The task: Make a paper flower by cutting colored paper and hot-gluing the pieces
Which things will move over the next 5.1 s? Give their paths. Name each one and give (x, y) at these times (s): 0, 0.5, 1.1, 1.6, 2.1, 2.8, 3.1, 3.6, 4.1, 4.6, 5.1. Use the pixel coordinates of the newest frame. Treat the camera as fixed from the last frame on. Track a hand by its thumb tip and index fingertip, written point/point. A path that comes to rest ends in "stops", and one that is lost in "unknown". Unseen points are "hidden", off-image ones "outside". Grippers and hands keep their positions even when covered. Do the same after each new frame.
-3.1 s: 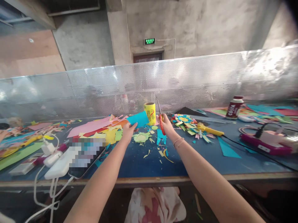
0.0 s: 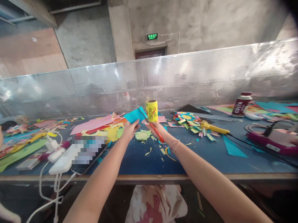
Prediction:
blue paper sheet: (135, 115) (139, 117) (140, 118) (128, 115) (130, 116) (130, 115) (129, 114) (134, 116) stops
left hand: (140, 120)/(137, 120) (144, 123)/(141, 121) (145, 123)/(142, 121) (134, 118)/(130, 117) (135, 120)/(132, 120) (135, 119)/(130, 121) (135, 118)/(131, 117) (139, 121)/(136, 119) stops

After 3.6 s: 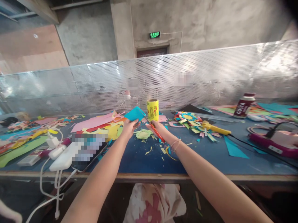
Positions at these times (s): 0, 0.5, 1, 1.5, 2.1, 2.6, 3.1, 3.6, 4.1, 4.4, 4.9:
blue paper sheet: (135, 115) (134, 114) (134, 114) (134, 114) (135, 114) (136, 114) (138, 115) (139, 116) stops
left hand: (140, 119)/(137, 117) (140, 119)/(136, 118) (140, 120)/(137, 118) (140, 119)/(136, 118) (140, 119)/(136, 118) (142, 120)/(138, 119) (143, 121)/(140, 120) (144, 122)/(141, 121) stops

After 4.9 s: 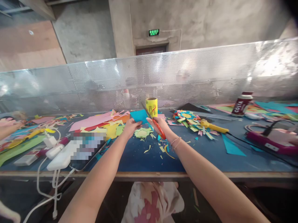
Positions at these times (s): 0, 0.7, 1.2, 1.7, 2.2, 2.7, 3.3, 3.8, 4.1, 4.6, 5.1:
red and yellow scissors: (153, 121) (151, 126) (152, 125) (153, 125) (154, 125) (154, 124) (155, 122) (168, 131) (174, 130) stops
blue paper sheet: (139, 116) (133, 113) (135, 114) (137, 115) (138, 117) (138, 116) (139, 119) (128, 124) (123, 126) stops
left hand: (144, 122)/(141, 120) (139, 118)/(136, 116) (140, 119)/(138, 118) (143, 121)/(141, 119) (144, 123)/(142, 120) (145, 124)/(142, 121) (145, 126)/(142, 123) (131, 123)/(129, 124) (140, 132)/(137, 130) (141, 133)/(140, 129) (144, 127)/(140, 121)
right hand: (146, 118)/(153, 125) (143, 124)/(147, 127) (143, 123)/(148, 128) (143, 123)/(148, 127) (143, 123)/(150, 127) (145, 122)/(152, 127) (147, 120)/(152, 125) (167, 126)/(169, 124) (153, 134)/(151, 131) (154, 126)/(150, 124) (156, 118)/(155, 117)

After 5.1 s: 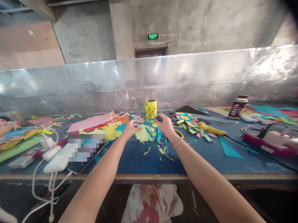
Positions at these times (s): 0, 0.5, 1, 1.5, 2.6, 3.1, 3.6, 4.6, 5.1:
small blue paper strip: (159, 118) (156, 118) (155, 115) (150, 122) (145, 124) (147, 123) (149, 122) (154, 121) (153, 121)
left hand: (143, 129)/(139, 123) (145, 127)/(143, 124) (144, 128)/(143, 125) (146, 126)/(145, 126) (147, 127)/(143, 124) (141, 128)/(135, 126) (136, 135)/(134, 132) (144, 131)/(145, 124) (144, 127)/(139, 120)
right hand: (156, 120)/(154, 119) (154, 121)/(152, 118) (155, 119)/(151, 113) (150, 122)/(147, 119) (147, 125)/(146, 125) (147, 125)/(147, 119) (151, 122)/(151, 118) (152, 124)/(152, 121) (152, 123)/(150, 121)

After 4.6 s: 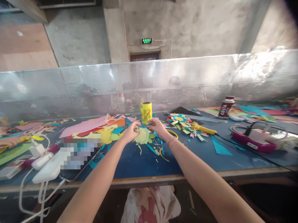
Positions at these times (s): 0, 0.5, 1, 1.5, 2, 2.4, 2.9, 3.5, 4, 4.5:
light green paper flower: (143, 136) (143, 133) (143, 133) (142, 132) (142, 130) (139, 123) (141, 123) (142, 122) (135, 118) (136, 118)
left hand: (139, 133)/(141, 126) (140, 129)/(134, 122) (141, 129)/(138, 127) (140, 128)/(136, 126) (140, 126)/(135, 125) (137, 125)/(132, 123) (138, 122)/(136, 122) (136, 122)/(136, 124) (137, 124)/(134, 121) (140, 125)/(136, 122)
right hand: (147, 126)/(147, 123) (147, 125)/(145, 123) (148, 124)/(146, 123) (147, 123)/(146, 122) (149, 121)/(148, 119) (148, 122)/(149, 119) (145, 124)/(147, 121) (147, 122)/(149, 120) (149, 120)/(150, 117) (143, 126)/(145, 123)

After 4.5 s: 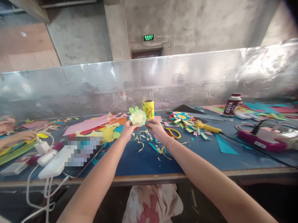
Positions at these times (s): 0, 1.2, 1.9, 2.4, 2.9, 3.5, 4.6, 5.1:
light green paper flower: (137, 116) hidden (136, 116) (136, 116) (136, 116) (137, 117) (142, 134) (142, 132)
right hand: (145, 124)/(147, 121) (144, 125)/(145, 123) (141, 128)/(144, 125) (142, 127)/(144, 125) (141, 132)/(142, 128) (140, 131)/(143, 129) unknown

